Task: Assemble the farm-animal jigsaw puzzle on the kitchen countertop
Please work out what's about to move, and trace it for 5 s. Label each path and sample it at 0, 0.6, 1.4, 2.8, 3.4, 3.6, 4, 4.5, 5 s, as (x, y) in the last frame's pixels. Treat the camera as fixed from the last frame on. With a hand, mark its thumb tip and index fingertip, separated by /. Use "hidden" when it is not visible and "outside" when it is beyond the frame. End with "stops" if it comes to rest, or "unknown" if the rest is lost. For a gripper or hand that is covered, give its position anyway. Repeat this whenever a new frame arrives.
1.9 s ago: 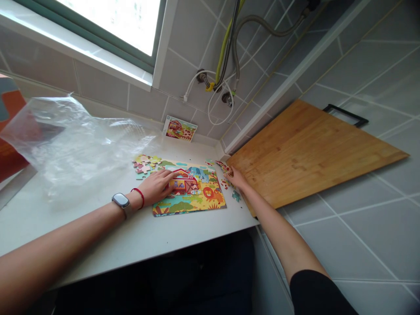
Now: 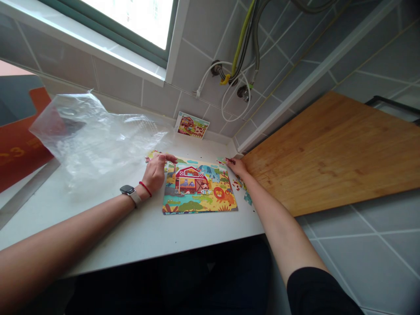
left hand: (163, 154)/(175, 161) (163, 151)/(174, 157) (167, 162)/(171, 158) (169, 165)/(171, 156) stops
right hand: (226, 162)/(227, 161) (198, 191)/(196, 172) (183, 183)/(182, 172) (218, 179)/(213, 176) (243, 198)/(242, 191) (243, 198)/(245, 194) (252, 197)/(251, 189) (254, 196)/(249, 191) (253, 200)/(249, 192)

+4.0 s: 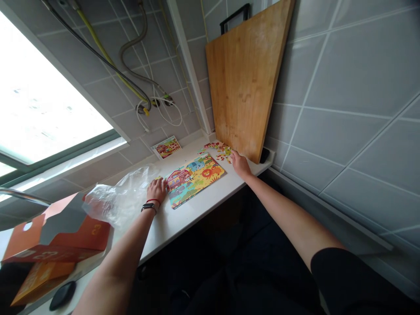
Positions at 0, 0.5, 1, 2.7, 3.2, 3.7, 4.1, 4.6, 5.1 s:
pink pig puzzle piece: hidden hidden hidden hidden hidden hidden hidden (211, 167) (187, 177)
pink and brown corner puzzle piece: hidden hidden hidden hidden (209, 148) (208, 144) (206, 139) (191, 166) (164, 181)
left hand: (164, 181)/(164, 179) (164, 181)/(165, 179) (164, 181)/(165, 180) (212, 141)/(209, 142) (211, 150)/(209, 147) unknown
right hand: (232, 156)/(229, 151) (233, 154)/(229, 154) (236, 157)/(231, 154) (229, 163)/(225, 166) (228, 163)/(225, 166) (229, 163)/(225, 166) (229, 163)/(225, 166) (211, 167)/(209, 167) (187, 176)/(189, 172)

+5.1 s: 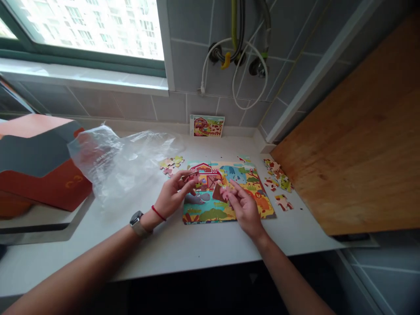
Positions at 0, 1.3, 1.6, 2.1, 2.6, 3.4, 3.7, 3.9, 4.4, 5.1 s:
pink pig puzzle piece: (224, 192) (212, 204) (208, 206) (209, 208) (210, 209) (213, 211) (213, 213) (212, 216) (212, 209) (209, 184)
pink and brown corner puzzle piece: (194, 179) (200, 199) (198, 200) (199, 202) (200, 202) (201, 205) (202, 207) (201, 208) (201, 200) (198, 194)
left hand: (198, 183)/(197, 176) (199, 194)/(203, 183) (197, 195)/(203, 182) (200, 195)/(205, 184) (201, 195)/(206, 185) (201, 194)/(204, 185) (205, 204)/(204, 187) (206, 207)/(204, 189) (208, 208)/(200, 182) (200, 188)/(199, 193)
right hand: (229, 193)/(228, 184) (209, 196)/(213, 190) (204, 202)/(209, 194) (204, 207)/(205, 192) (204, 208)/(203, 193) (209, 200)/(206, 192) (209, 204)/(207, 192) (207, 207)/(205, 194) (209, 199)/(208, 189) (205, 193)/(206, 183)

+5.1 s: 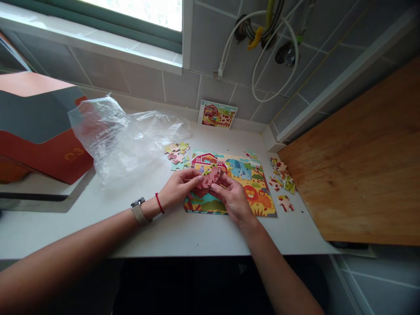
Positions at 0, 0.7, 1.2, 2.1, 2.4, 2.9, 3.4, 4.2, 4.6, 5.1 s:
pink pig puzzle piece: (215, 176) (212, 205) (207, 204) (208, 205) stops
pink and brown corner puzzle piece: (203, 184) (196, 206) stops
left hand: (207, 179)/(204, 183) (202, 198)/(201, 202) (197, 195)/(197, 191) (184, 199)/(186, 193) (184, 201)/(186, 194) (185, 203)/(187, 198) (182, 206)/(187, 201) (182, 203)/(182, 193) stops
right hand: (212, 184)/(213, 175) (208, 212)/(207, 188) (206, 209)/(202, 201) (206, 212)/(201, 204) (213, 209)/(210, 198) (258, 208)/(262, 197) (260, 210)/(259, 202) (223, 216)/(219, 204) (217, 213)/(213, 202) (252, 201)/(254, 189)

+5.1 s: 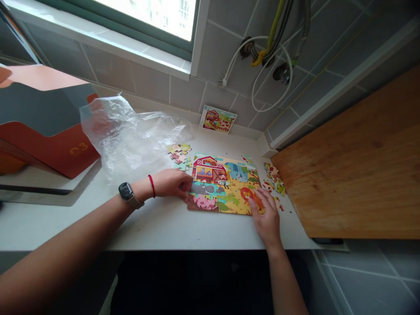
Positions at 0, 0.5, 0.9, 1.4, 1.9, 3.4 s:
right hand: (248, 200)/(249, 189) (254, 205)/(255, 198) (254, 206)/(253, 197) (254, 208)/(252, 200) (217, 214)/(215, 204) (216, 215)/(217, 204)

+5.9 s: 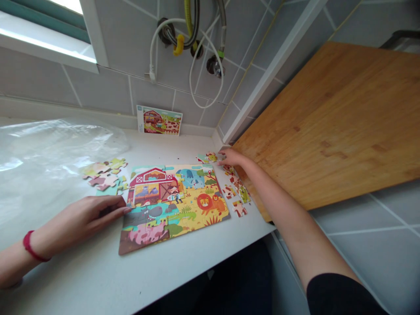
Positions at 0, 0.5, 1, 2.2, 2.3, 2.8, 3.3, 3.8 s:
right hand: (217, 166)/(215, 154) (216, 161)/(218, 150) (226, 170)/(222, 164) (222, 163)/(221, 150) (224, 169)/(222, 157) (226, 175)/(225, 168) (233, 189)/(234, 180) (228, 172)/(228, 161)

